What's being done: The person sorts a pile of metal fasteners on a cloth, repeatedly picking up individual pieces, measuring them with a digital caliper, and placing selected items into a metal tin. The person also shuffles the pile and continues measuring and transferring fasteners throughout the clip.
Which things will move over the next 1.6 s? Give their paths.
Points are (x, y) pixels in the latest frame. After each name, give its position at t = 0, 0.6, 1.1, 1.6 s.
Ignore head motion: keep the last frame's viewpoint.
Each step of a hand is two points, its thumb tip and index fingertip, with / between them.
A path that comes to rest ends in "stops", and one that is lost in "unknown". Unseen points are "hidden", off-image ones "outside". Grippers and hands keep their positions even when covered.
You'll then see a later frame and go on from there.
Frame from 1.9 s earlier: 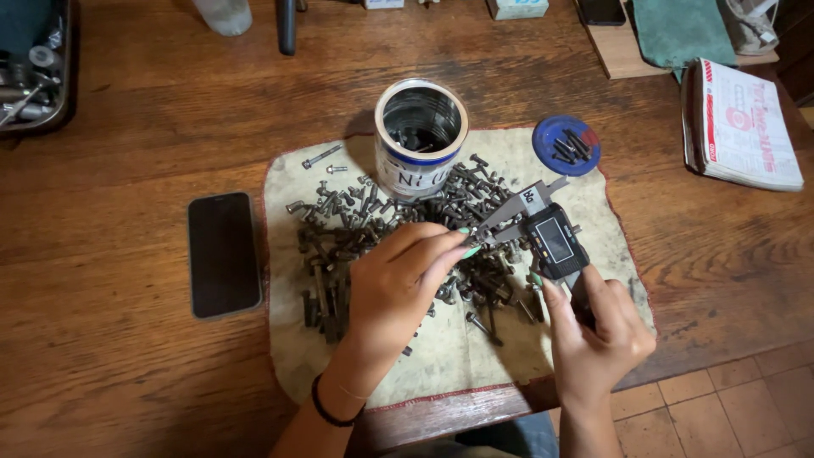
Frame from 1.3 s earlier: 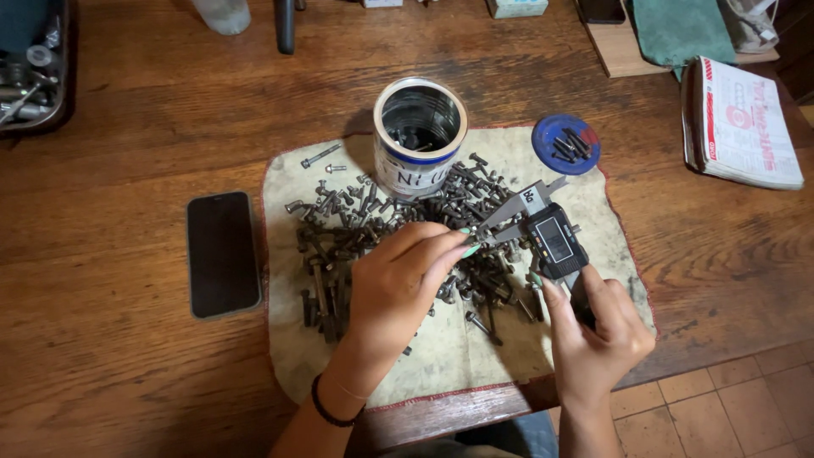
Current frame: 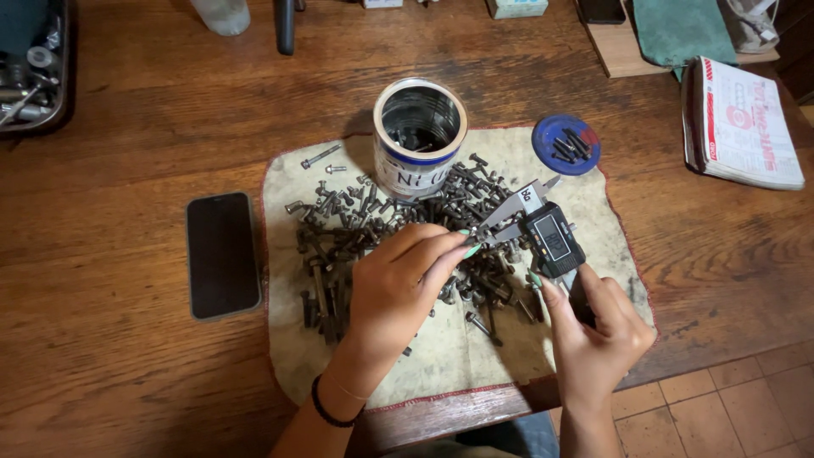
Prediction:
digital caliper: (553, 239) (573, 241) (585, 241) (591, 237)
small metal bolt: (477, 235) (485, 269) (492, 300) (489, 288)
left hand: (463, 247)/(462, 238) (467, 254)/(470, 243) (481, 300)/(488, 290) (485, 293)/(487, 288)
right hand: (545, 279)/(574, 273) (565, 283)/(587, 272) (578, 282)/(603, 273) (586, 280)/(608, 271)

